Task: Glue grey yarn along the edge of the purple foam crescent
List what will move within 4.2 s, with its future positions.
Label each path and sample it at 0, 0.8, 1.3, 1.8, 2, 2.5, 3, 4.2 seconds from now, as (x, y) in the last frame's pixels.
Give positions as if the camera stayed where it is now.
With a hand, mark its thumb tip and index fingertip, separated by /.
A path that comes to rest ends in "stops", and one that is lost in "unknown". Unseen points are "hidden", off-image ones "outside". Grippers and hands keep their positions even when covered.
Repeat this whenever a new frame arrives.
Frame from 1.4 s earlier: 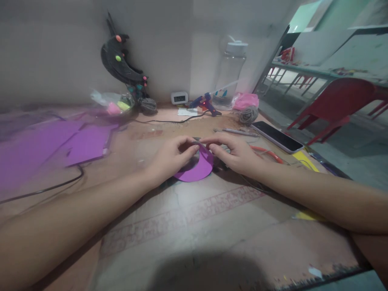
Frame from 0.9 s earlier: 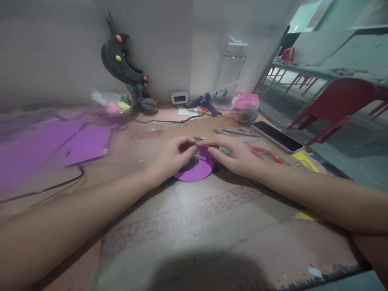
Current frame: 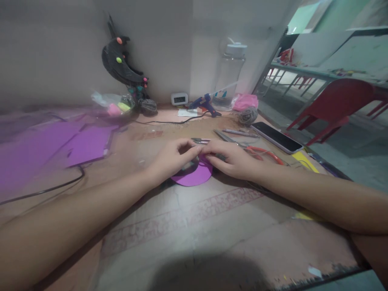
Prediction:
grey yarn strand: (250, 185) (250, 186) (249, 185) (249, 185) (249, 185) (250, 186) (243, 176) (246, 176)
right hand: (208, 157)/(201, 160) (209, 157)/(201, 159) (212, 157)/(202, 160) (210, 158)/(199, 163) (210, 157)/(199, 162) (210, 156)/(201, 159) (215, 140)/(209, 132) (207, 114)/(209, 108)

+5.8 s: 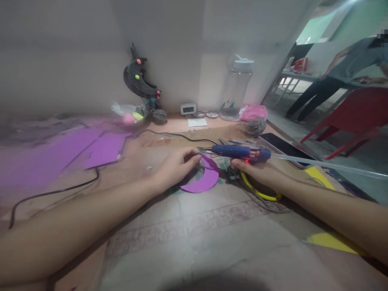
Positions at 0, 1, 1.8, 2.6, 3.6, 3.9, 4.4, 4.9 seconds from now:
blue hot glue gun: (239, 153) (234, 157) (234, 157) (236, 155) (209, 111) (208, 115) stops
grey yarn strand: (247, 192) (247, 192) (247, 192) (247, 191) (241, 186) (241, 186) (242, 185) (245, 191)
right hand: (229, 161)/(226, 158) (225, 163)/(229, 161) (225, 163)/(230, 165) (226, 161)/(226, 161) (207, 120)/(209, 118) (208, 123)/(210, 118) (212, 140)/(210, 135) (209, 163)/(205, 160)

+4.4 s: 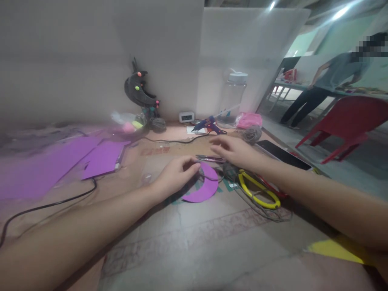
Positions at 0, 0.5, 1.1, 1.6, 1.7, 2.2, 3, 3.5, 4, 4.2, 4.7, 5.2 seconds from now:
purple foam crescent: (209, 188) (201, 187) (200, 186) (202, 190) (202, 191) (203, 194) (206, 199) (207, 201) (207, 201) (207, 201) (206, 197) (206, 197)
grey yarn strand: (241, 194) (245, 200) (246, 201) (243, 197) (243, 198) (244, 199) stops
left hand: (202, 165)/(201, 170) (201, 164)/(199, 168) (195, 155)/(193, 167) (198, 158)/(195, 170) (198, 159)/(195, 172) (200, 163)/(196, 175) (202, 166)/(199, 178) (203, 167)/(200, 179) (203, 167)/(200, 179) (203, 167)/(201, 178) stops
right hand: (211, 149)/(209, 144) (208, 172)/(204, 168) (205, 176)/(209, 171) (215, 154)/(210, 155) (217, 154)/(210, 147) (207, 174)/(201, 161) (208, 164)/(209, 166) (208, 166)/(209, 168) (208, 167)/(208, 170) (208, 167)/(208, 171) (208, 164)/(204, 165) (207, 173)/(204, 164)

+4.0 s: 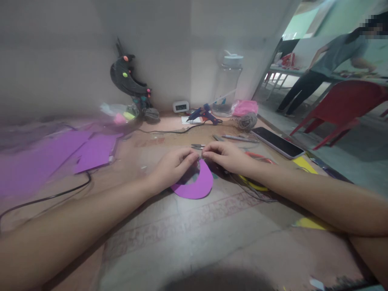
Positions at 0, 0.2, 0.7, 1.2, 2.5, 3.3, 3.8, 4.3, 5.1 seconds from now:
purple foam crescent: (202, 187) (203, 187) (202, 183) (202, 183) (202, 183) (201, 180) (201, 178) (201, 178) (205, 161)
left hand: (198, 155)/(196, 166) (198, 154)/(196, 166) (195, 152)/(195, 163) (196, 152)/(194, 164) (196, 152)/(195, 163) (194, 149)/(192, 160) (198, 155)/(196, 157) (199, 158)/(197, 162) (199, 161)/(201, 155)
right hand: (203, 155)/(204, 158) (203, 154)/(204, 159) (203, 151)/(199, 153) (202, 160)/(199, 152) (202, 152)/(200, 155) (200, 160)/(205, 164) (200, 160)/(209, 165) (200, 159)/(209, 165) (210, 154)/(217, 159)

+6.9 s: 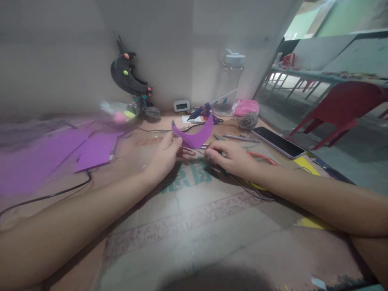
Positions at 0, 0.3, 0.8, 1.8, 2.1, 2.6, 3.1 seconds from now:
purple foam crescent: (196, 141) (199, 145) (202, 145) (199, 144) (204, 149) (206, 154) (208, 156)
grey yarn strand: (242, 184) (240, 184) (241, 183) (240, 183) (222, 197) stops
left hand: (184, 139)/(186, 138) (189, 142)/(191, 141) (190, 140)/(190, 151) (186, 137)/(186, 148) (190, 140)/(191, 153) (194, 144)/(192, 157) (195, 146)/(191, 161)
right hand: (206, 151)/(211, 158) (208, 143)/(206, 144) (204, 153)/(203, 155) (248, 186)/(230, 185) (229, 140)/(221, 138) (211, 121)/(212, 110) (204, 118)/(204, 112)

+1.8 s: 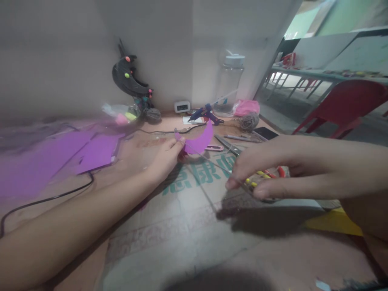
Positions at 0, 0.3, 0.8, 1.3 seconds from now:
purple foam crescent: (200, 145) (205, 149) (207, 155) (209, 157)
grey yarn strand: (241, 184) (224, 198) stops
left hand: (187, 138)/(187, 149) (191, 141)/(192, 154) (194, 146)/(192, 158) (196, 147)/(192, 162)
right hand: (250, 187)/(231, 186) (230, 141)/(222, 139) (212, 122)/(213, 111) (205, 119)/(205, 113)

